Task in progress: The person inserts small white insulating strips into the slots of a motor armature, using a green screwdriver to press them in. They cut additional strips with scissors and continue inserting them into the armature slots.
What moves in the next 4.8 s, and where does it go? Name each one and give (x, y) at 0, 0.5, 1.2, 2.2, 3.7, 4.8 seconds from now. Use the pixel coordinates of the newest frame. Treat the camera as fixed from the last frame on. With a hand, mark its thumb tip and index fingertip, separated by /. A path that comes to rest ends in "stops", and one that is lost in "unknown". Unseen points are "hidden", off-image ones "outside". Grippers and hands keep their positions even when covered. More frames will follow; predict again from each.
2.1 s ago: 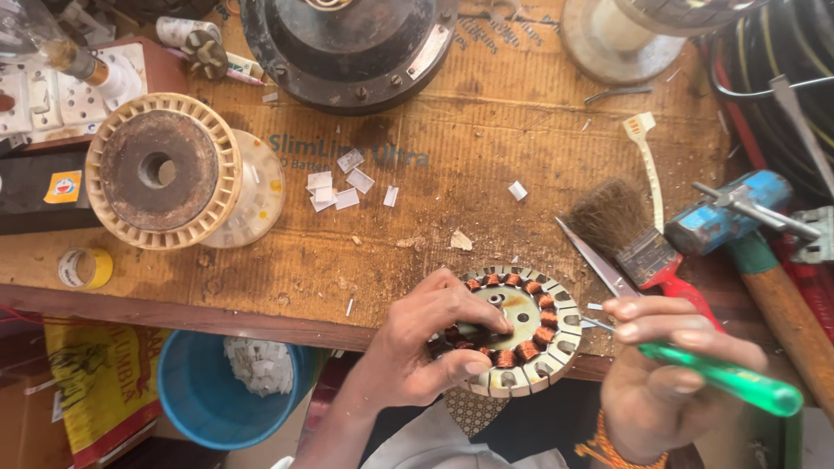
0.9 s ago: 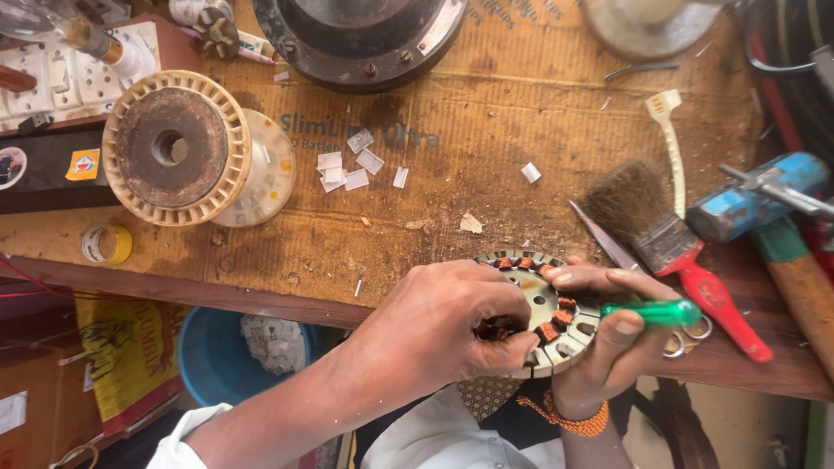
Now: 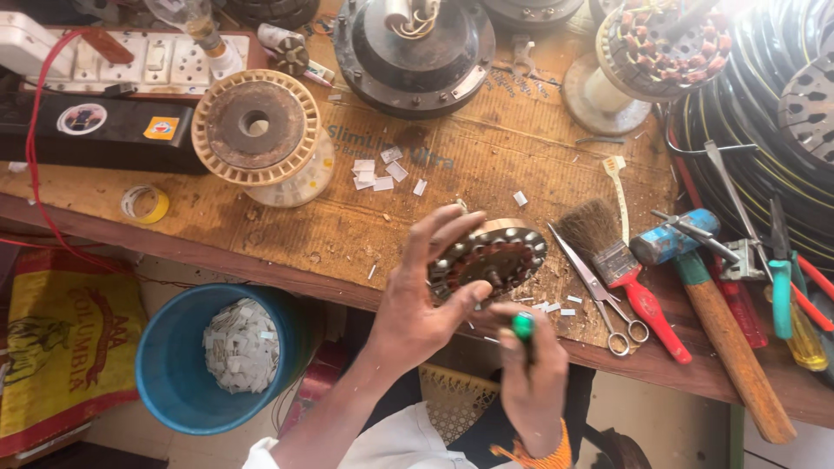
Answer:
round motor armature with copper windings: (487, 263) (503, 263) (489, 277) (480, 269) (504, 312) (492, 300)
green-handled screwdriver: (523, 328) (654, 365) (613, 371) (576, 326) (558, 325) (532, 316)
left hand: (488, 287)/(457, 209) (507, 286)/(479, 239) (484, 295)/(484, 226) (476, 283)/(476, 237) (479, 317)/(503, 290) (481, 315)/(504, 285)
right hand: (505, 326)/(500, 308) (652, 365)/(636, 347) (586, 356)/(582, 338) (550, 309)/(556, 307) (517, 327)/(522, 291) (496, 322)/(513, 272)

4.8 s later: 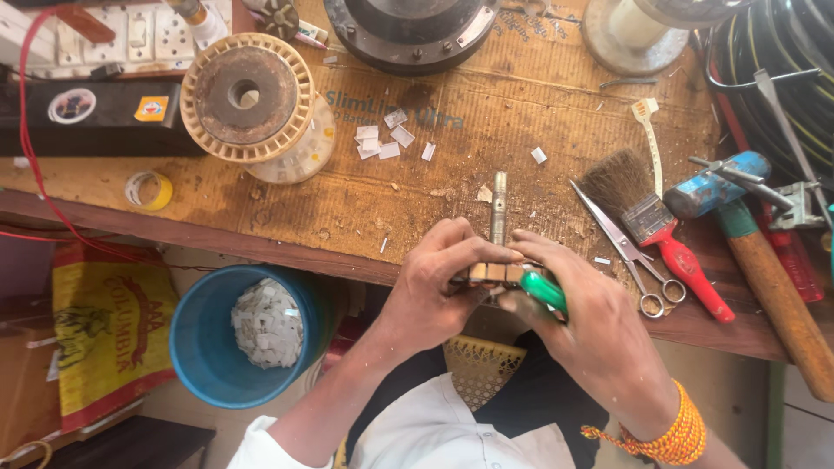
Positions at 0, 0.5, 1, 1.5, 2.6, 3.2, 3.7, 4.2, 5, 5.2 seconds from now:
round motor armature with copper windings: (499, 275) (505, 282) (503, 285) (504, 296) (501, 312) (496, 318) (483, 321) (536, 314) (527, 254) (498, 247)
green-handled screwdriver: (543, 290) (694, 356) (662, 395) (648, 395) (559, 352) (557, 361) (558, 384) (659, 399) (615, 359) (677, 384)
left hand: (488, 291)/(512, 258) (495, 295)/(513, 258) (490, 297)/(507, 262) (487, 305)/(507, 279) (500, 355)/(490, 289) (494, 327)/(476, 302) (475, 335)/(467, 304) (520, 343)/(524, 294) (547, 279)/(520, 222) (492, 255)/(475, 226)
right hand: (504, 299)/(521, 243) (658, 345)/(647, 334) (636, 387)/(623, 357) (630, 377)/(623, 382) (516, 332)/(533, 297) (513, 331)/(538, 309) (526, 390)/(521, 348) (621, 393)/(658, 373) (659, 415)/(596, 318) (721, 448)/(661, 350)

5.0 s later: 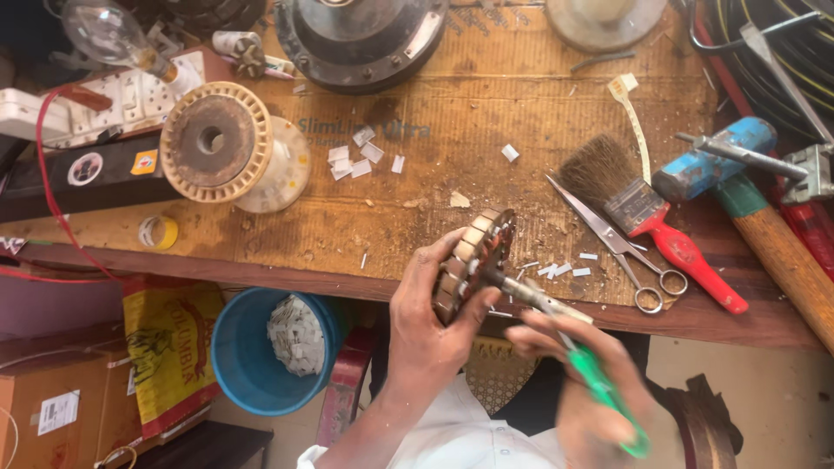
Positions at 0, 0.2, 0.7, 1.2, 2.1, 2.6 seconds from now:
round motor armature with copper windings: (474, 266) (451, 259) (450, 240) (465, 251) (472, 261) (475, 263)
green-handled screwdriver: (586, 367) (663, 389) (648, 382) (668, 401) (609, 298) (609, 273)
left hand: (498, 290)/(462, 233) (444, 268)/(425, 240) (445, 257)/(435, 216) (456, 269)/(464, 228) (457, 281)/(472, 237) (460, 284)/(477, 240)
right hand: (629, 432)/(570, 320) (708, 466)/(648, 350) (642, 401)/(656, 360) (672, 406)/(648, 373) (575, 294)/(610, 262) (553, 260)/(591, 244)

